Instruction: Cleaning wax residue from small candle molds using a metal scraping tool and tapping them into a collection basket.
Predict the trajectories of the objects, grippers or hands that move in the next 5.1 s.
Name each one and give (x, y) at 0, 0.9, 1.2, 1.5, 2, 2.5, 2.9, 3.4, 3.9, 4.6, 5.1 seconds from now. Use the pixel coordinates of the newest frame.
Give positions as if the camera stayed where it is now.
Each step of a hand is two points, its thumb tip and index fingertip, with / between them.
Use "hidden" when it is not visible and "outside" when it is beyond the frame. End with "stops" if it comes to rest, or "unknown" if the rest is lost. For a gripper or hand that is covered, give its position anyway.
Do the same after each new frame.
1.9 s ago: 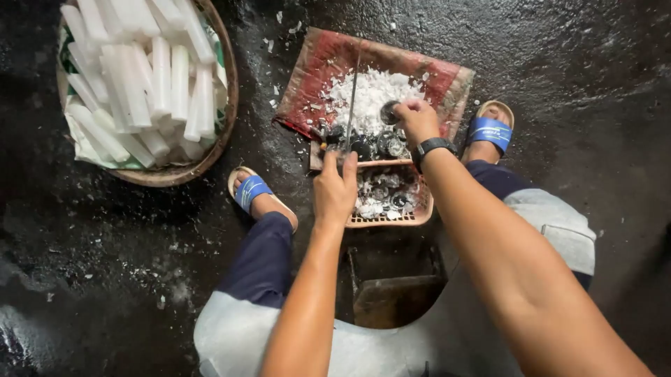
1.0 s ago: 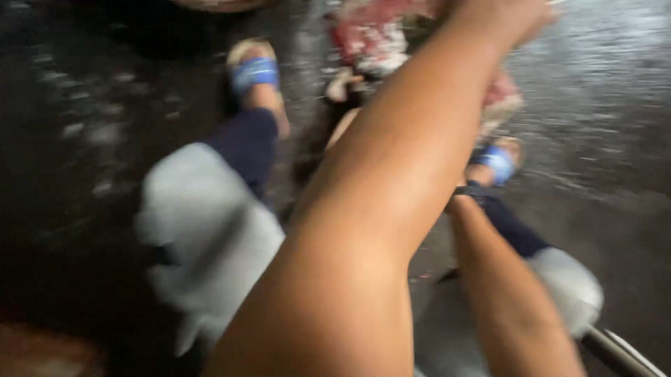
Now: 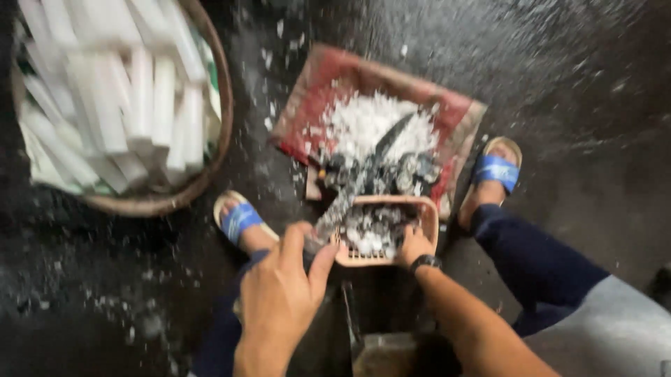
long metal scraping knife: (356, 186) (402, 256) (429, 318) (411, 281) (439, 309) (416, 287) (435, 292) (392, 283) (376, 251) (423, 294) (419, 252)
small dark candle mold: hidden (427, 213) (454, 274) (450, 259) (450, 293) (431, 271) (431, 275) (425, 261) (414, 288) (451, 272) (433, 242)
left hand: (336, 249)/(310, 234) (365, 345)/(336, 302) outside/(368, 353) (384, 349)/(369, 319) (407, 374)/(391, 339) (399, 341)/(388, 316) (408, 351)/(394, 323) (389, 317)/(379, 298) (374, 305)/(363, 289) (410, 341)/(394, 313) (399, 305)/(378, 286)
right hand: (402, 250)/(406, 232) (409, 219)/(417, 205) (454, 281)/(458, 261) (451, 264)/(459, 252) (470, 295)/(446, 265) (440, 274)/(435, 253) (440, 284)/(426, 252) (414, 283)/(421, 243) (418, 290)/(409, 281) (472, 288)/(449, 242) (436, 253)/(427, 217)

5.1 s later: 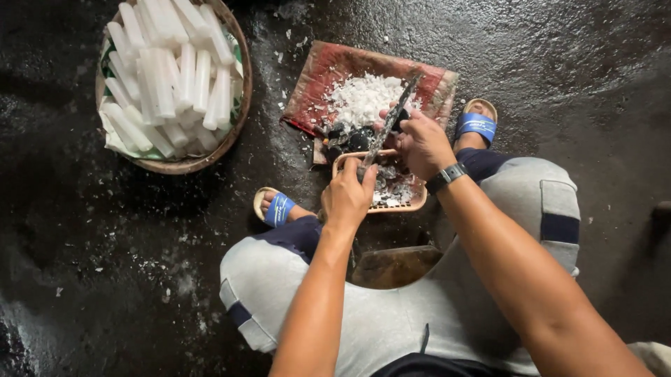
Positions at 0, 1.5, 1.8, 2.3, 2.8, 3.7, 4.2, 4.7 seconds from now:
long metal scraping knife: (386, 128) (372, 73) (367, 65) (374, 69) (384, 74) (374, 64) (394, 84) (388, 92)
small dark candle mold: (396, 119) (390, 80) (388, 75) (393, 60) (387, 67) (396, 57) (395, 64) (393, 78)
left hand: (374, 168)/(361, 168) (370, 120)/(357, 123) (359, 117)/(348, 118) (362, 111)/(350, 115) (365, 116)/(354, 118) (365, 111)/(361, 116) (382, 126)/(383, 134) (381, 132)/(367, 133)
right hand: (398, 125)/(391, 103) (387, 81)/(394, 74) (388, 75)/(390, 52) (385, 65)/(387, 39) (383, 73)/(379, 54) (413, 35)/(381, 49) (411, 39)/(382, 54) (409, 52)/(386, 75)

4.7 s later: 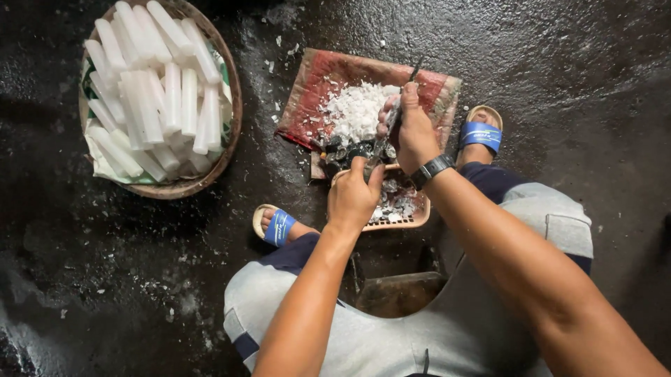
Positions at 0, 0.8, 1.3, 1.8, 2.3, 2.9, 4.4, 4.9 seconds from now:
long metal scraping knife: (389, 124) (381, 120) (357, 109) (377, 109) (362, 115) (376, 109) (367, 119) (369, 118)
small dark candle mold: (394, 110) (395, 105) (394, 102) (392, 100) (391, 101) (392, 99) (382, 107) (386, 96)
left hand: (384, 168)/(367, 165) (370, 154)/(360, 159) (355, 153)/(345, 157) (367, 154)/(355, 158) (358, 159)/(340, 162) (365, 157)/(350, 157) (360, 157)/(349, 163) (366, 155)/(356, 160)
right hand: (412, 83)/(387, 106) (389, 115)/(382, 97) (390, 94)/(392, 82) (388, 98)/(386, 86) (393, 110)/(387, 94) (387, 99)/(391, 87) (385, 97)/(382, 94) (397, 85)/(381, 80)

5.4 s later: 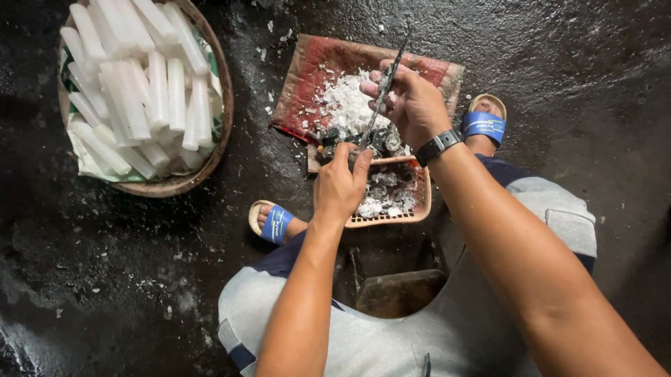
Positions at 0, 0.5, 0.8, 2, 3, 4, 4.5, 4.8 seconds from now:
long metal scraping knife: (377, 105) (378, 107) (366, 107) (350, 106) (347, 109) (356, 115) (353, 107) (345, 109)
small dark candle mold: (389, 83) (392, 82) (380, 85) (375, 86) hidden hidden hidden hidden
left hand: (368, 152)/(356, 151) (367, 155)/(355, 153) (361, 151)/(349, 153) (346, 150)/(337, 155) (339, 161)/(331, 161) (345, 162)/(335, 159) (343, 168)/(328, 158) (333, 175)/(322, 164)
right hand: (393, 71)/(382, 64) (400, 75)/(381, 66) (389, 80)/(372, 72) (382, 89)/(379, 82) (398, 184)/(401, 170) (395, 187)/(404, 177) (385, 135)/(397, 127) (387, 108)/(390, 108)

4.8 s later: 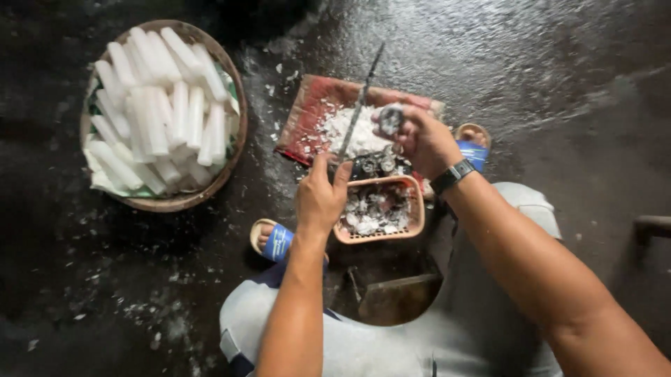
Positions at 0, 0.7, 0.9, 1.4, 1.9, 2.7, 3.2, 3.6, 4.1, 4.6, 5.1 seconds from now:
long metal scraping knife: (356, 110) (388, 104) (389, 107) (388, 108) (378, 111) (348, 97) (373, 101) (381, 109) (384, 108) (366, 103) (381, 113)
small wax-coated candle mold: (390, 120) (396, 86) (402, 82) (399, 78) (389, 85) (377, 94) (388, 79) (390, 79) (393, 80) (389, 91) (387, 79)
left hand: (346, 163)/(335, 158) (379, 145)/(367, 146) (384, 144)/(372, 149) (383, 140)/(372, 146) (375, 140)/(359, 145) (346, 120)/(336, 134) (369, 136)/(358, 141) (377, 135)/(366, 143) (380, 141)/(363, 146) (367, 131)/(357, 144) (379, 140)/(365, 147)
right hand: (393, 103)/(394, 105) (408, 69)/(384, 65) (430, 46)/(389, 68) (413, 45)/(392, 72) (409, 49)/(384, 78) (380, 83)/(368, 77) (396, 68)/(376, 62) (406, 54)/(373, 63) (410, 48)/(386, 73) (398, 70)/(379, 74) (407, 49)/(380, 71)

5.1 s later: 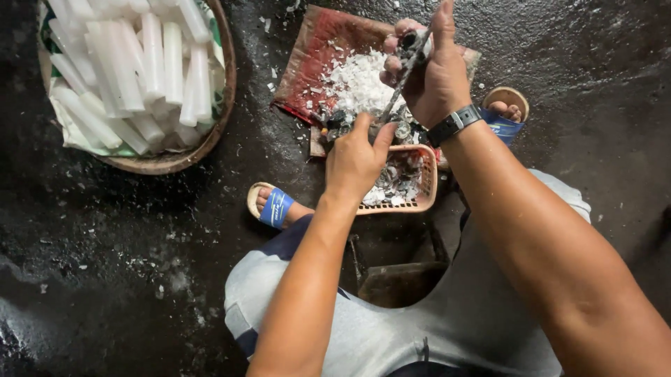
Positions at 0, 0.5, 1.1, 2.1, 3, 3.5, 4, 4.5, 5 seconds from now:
long metal scraping knife: (398, 87) (391, 85) (375, 87) (390, 90) (356, 92) (374, 91) (356, 95) (356, 95) (374, 96)
small wax-coated candle mold: (412, 46) (411, 56) (410, 45) (412, 50) (400, 68) (397, 59) (388, 62) (391, 60) (409, 61)
left hand: (392, 126)/(374, 128) (386, 123)/(365, 127) (370, 122)/(357, 127) (385, 131)/(364, 132) (353, 127)/(339, 136) (368, 125)/(352, 130) (358, 124)/(343, 133) (357, 122)/(345, 126) (373, 122)/(351, 114)
right hand: (447, 4)/(403, 31) (439, 16)/(394, 35) (423, 31)/(399, 35) (431, 12)/(405, 37) (398, 73)/(390, 65) (401, 66)/(402, 56) (385, 64)/(379, 58) (389, 63)/(384, 57) (410, 67)/(416, 77)

